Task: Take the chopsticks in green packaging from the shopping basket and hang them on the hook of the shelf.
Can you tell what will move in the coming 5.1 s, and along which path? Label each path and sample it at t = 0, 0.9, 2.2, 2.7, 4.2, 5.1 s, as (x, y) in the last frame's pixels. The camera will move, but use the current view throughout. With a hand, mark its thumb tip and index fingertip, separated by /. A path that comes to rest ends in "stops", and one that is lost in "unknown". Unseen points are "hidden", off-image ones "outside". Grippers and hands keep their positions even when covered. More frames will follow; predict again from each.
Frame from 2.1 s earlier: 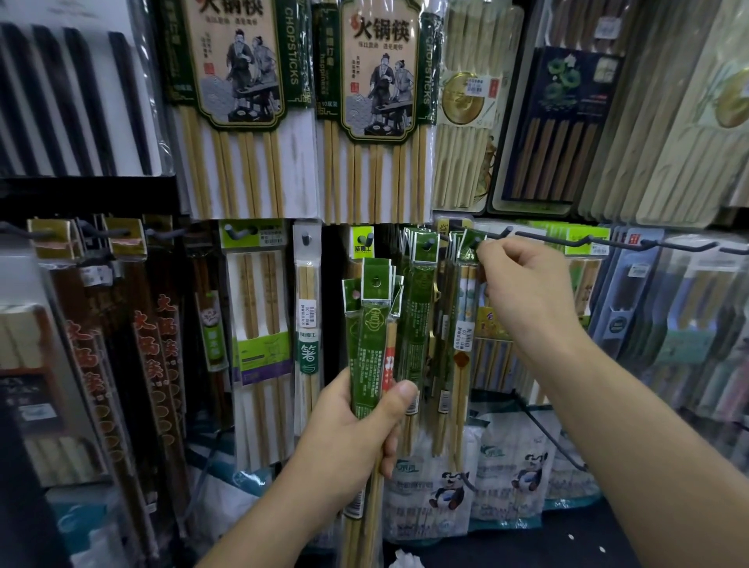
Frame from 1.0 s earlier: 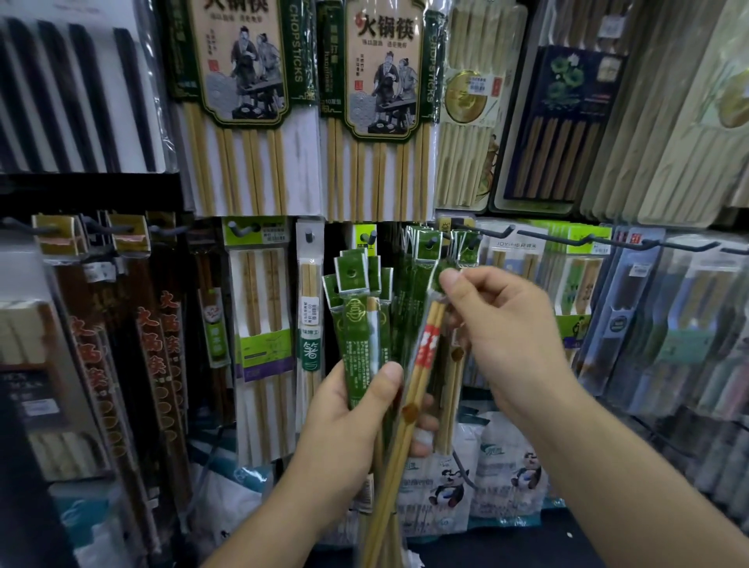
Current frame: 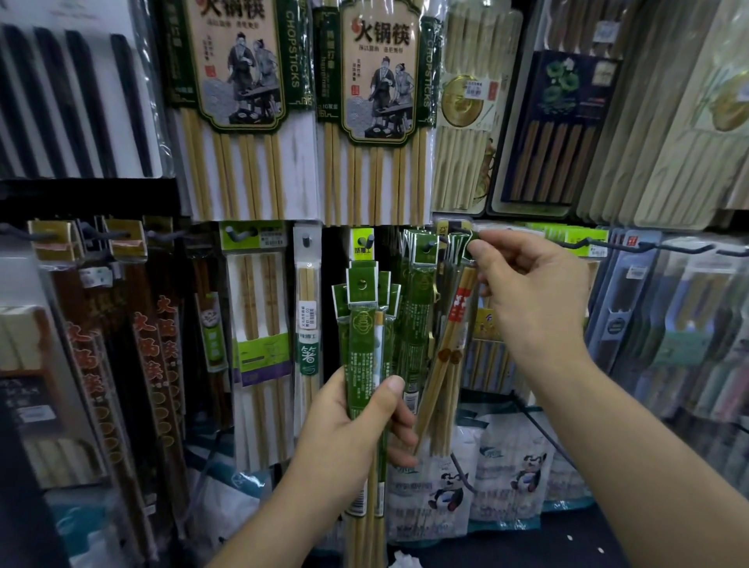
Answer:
green chopstick pack: hidden hidden (400, 424) (462, 374) (444, 346) (444, 346)
green chopstick pack: hidden hidden hidden hidden (389, 409) (466, 380)
left hand: (398, 384)/(397, 391) (401, 386)/(399, 384) (414, 389)/(419, 388) (396, 377)/(400, 394) (406, 381)/(412, 370) (375, 370)/(379, 368)
right hand: (475, 243)/(477, 231) (475, 251)/(476, 251) (404, 320)/(399, 331) (486, 243)/(482, 268) (409, 304)/(407, 317) (481, 247)/(490, 277)

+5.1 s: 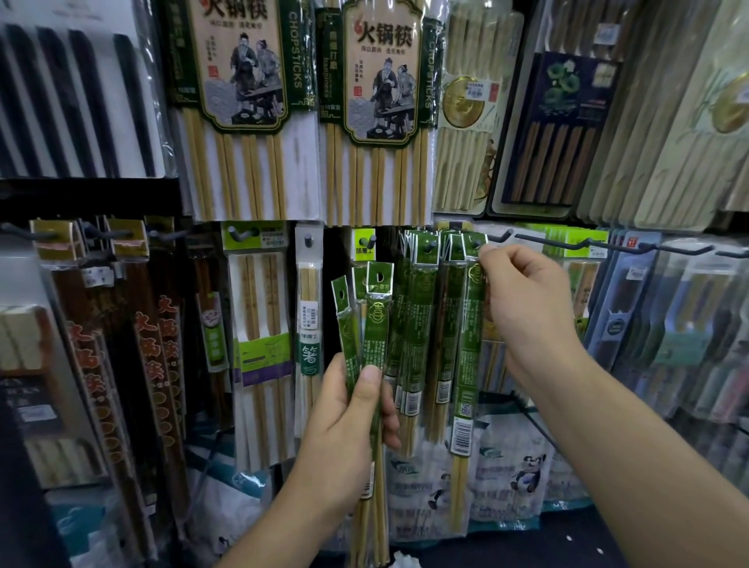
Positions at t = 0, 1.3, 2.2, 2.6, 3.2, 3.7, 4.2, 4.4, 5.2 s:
green chopstick pack: (467, 381) (446, 342) hidden hidden hidden hidden hidden hidden hidden
green chopstick pack: (372, 412) (473, 381) (450, 346) (450, 346) hidden hidden hidden hidden hidden
green chopstick pack with blue pattern: hidden (375, 416) (387, 418) (472, 369) (460, 364) (461, 350) hidden hidden hidden
green chopstick pack: (357, 416) (359, 412) (370, 412) (357, 419) (365, 427) (416, 418) (458, 361) (463, 363) (441, 339)
left hand: (377, 370)/(380, 368) (379, 369)/(401, 382) (400, 372)/(413, 379) (379, 374)/(406, 385) (378, 375)/(388, 400) (437, 371)/(444, 380) (406, 365)/(417, 366) (427, 371)/(436, 363) (474, 331)/(429, 303)
right hand: (483, 248)/(491, 278) (485, 246)/(503, 286) (415, 303)/(407, 317) (491, 245)/(484, 273) (478, 251)/(475, 281) (449, 311)/(441, 334) (483, 257)/(475, 284) (487, 253)/(480, 283) (470, 254)/(469, 279)

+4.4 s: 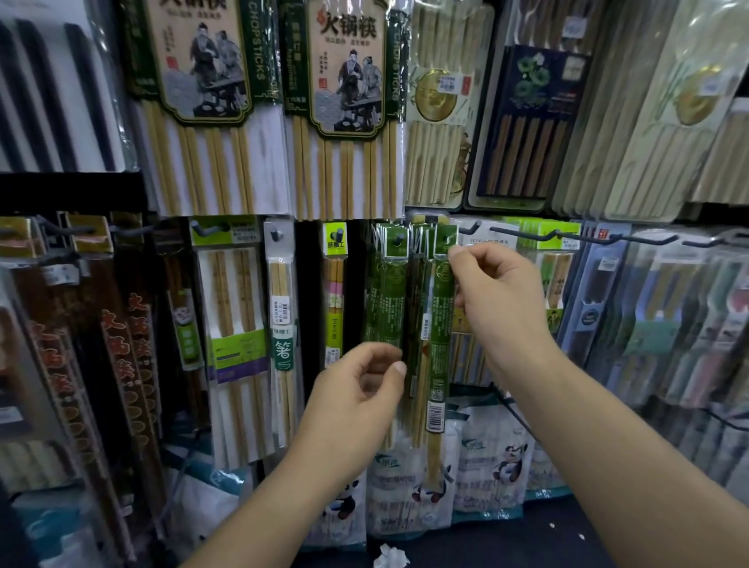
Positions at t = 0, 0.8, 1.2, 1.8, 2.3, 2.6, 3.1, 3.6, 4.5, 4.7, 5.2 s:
green chopstick pack: (439, 355) (419, 332) (418, 324) (416, 320) (424, 342) stops
left hand: (399, 363)/(408, 355) (445, 323)/(403, 297) (433, 311)/(406, 288) (421, 309)/(402, 289) outside/(383, 557) outside outside outside outside outside outside
right hand: (455, 245)/(449, 275) (441, 247)/(440, 271) (445, 287)/(425, 273) (438, 297)/(418, 286) (426, 548)/(421, 564) outside outside outside outside outside outside

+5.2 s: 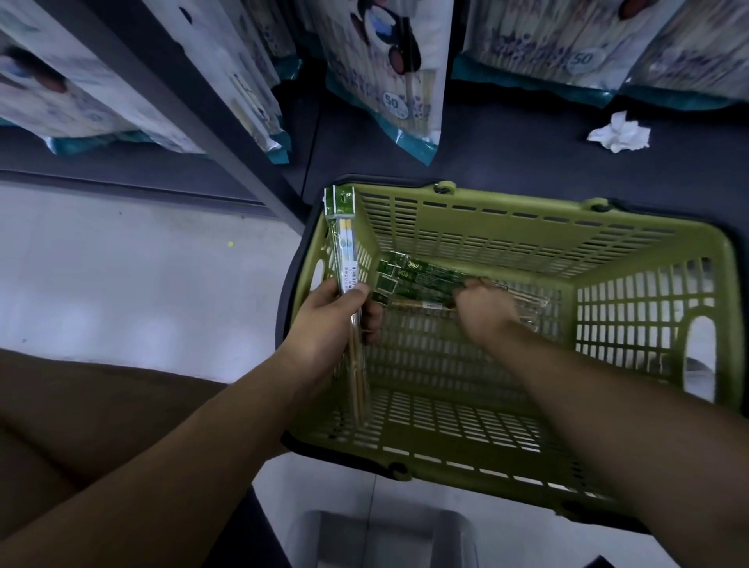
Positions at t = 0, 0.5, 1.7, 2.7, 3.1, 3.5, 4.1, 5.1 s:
green chopstick pack with yellow pattern: (456, 305) (369, 309) (362, 312) hidden hidden hidden hidden hidden
left hand: (363, 284)/(367, 291) (372, 270)/(370, 275) (369, 274)/(370, 284) unknown
right hand: (470, 308)/(463, 297) (366, 315)/(371, 310) (449, 311)/(451, 303) unknown

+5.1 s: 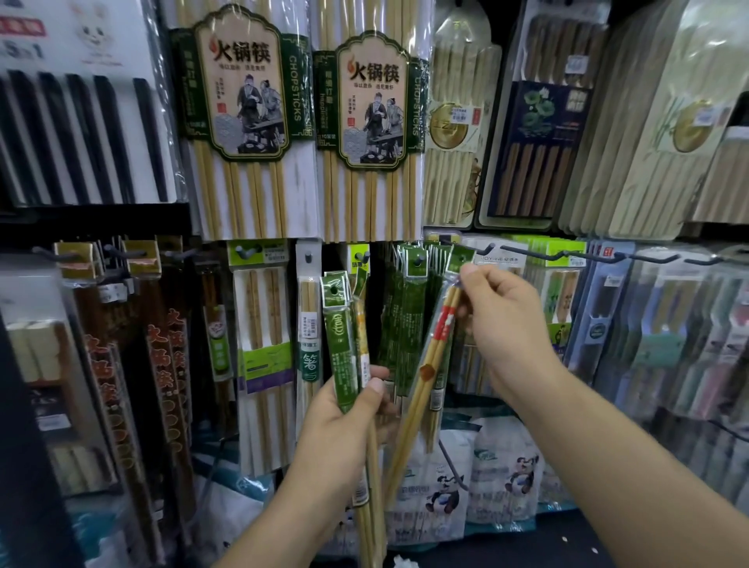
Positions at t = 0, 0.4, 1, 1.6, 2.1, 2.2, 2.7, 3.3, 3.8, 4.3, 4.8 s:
green chopstick pack with red label: (428, 372) (449, 367) (445, 347) hidden hidden hidden hidden hidden hidden hidden hidden
green chopstick pack with yellow pattern: (369, 416) (376, 417) (389, 412) (432, 380) (444, 368) (442, 358) (441, 352) (441, 352) hidden hidden hidden
green chopstick pack: hidden hidden hidden (371, 416) (375, 412) (375, 413) (398, 405) (461, 376) (441, 360) stops
green chopstick pack with blue pattern: hidden hidden hidden hidden (360, 412) (361, 413) (380, 417) (368, 417) (378, 412) (405, 404) (457, 370)
green chopstick pack: (350, 416) (357, 417) (359, 414) (351, 416) (351, 416) (350, 417) (369, 419) (361, 418) (367, 412) (377, 416) (367, 416)
left hand: (376, 381)/(387, 372) (384, 388)/(395, 375) (397, 384)/(383, 346) (386, 383)/(385, 381) (379, 377)/(392, 373) (380, 383)/(398, 399) (400, 390)/(414, 395) (386, 373)/(372, 341) (393, 380)/(392, 375) (400, 385)/(413, 374) (387, 380)/(404, 368)
right hand: (466, 263)/(451, 294) (469, 261)/(467, 286) (445, 283)/(438, 296) (462, 265)/(451, 286) (462, 269)/(459, 297) (463, 271)/(459, 292) (419, 296)/(407, 311) (472, 257)/(474, 292) (466, 270)/(466, 298) (439, 290)/(429, 311) (471, 261)/(469, 293)

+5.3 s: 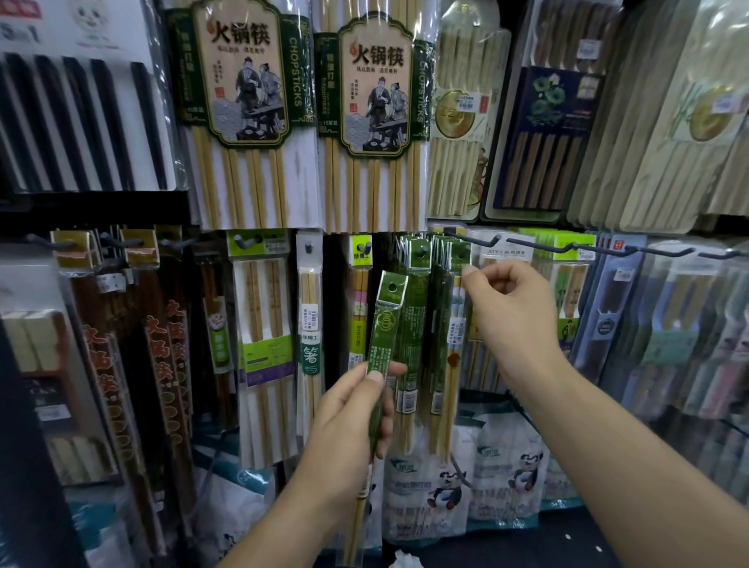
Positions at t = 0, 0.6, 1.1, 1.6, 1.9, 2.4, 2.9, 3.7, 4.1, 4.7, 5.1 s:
green chopstick pack: (372, 412) (455, 389) (472, 363) (467, 369) (462, 353) (452, 341) (451, 337) stops
left hand: (379, 370)/(412, 369) (461, 346)/(476, 325) (460, 338)/(451, 323) (460, 339)/(449, 319) (465, 338)/(446, 309) (465, 320)/(431, 301) (451, 305)/(421, 295) (463, 349)/(428, 339) (410, 322)/(399, 299) (394, 313)/(376, 302) (395, 308)/(389, 304)
right hand: (469, 263)/(472, 281) (469, 269)/(462, 291) (472, 251)/(479, 291) (473, 256)/(488, 294) (469, 264)/(474, 302) (456, 311)/(449, 288) (466, 301)/(434, 288) (489, 314)/(466, 302) (445, 349)/(431, 311) (421, 322)/(419, 304) (415, 313)/(403, 309)

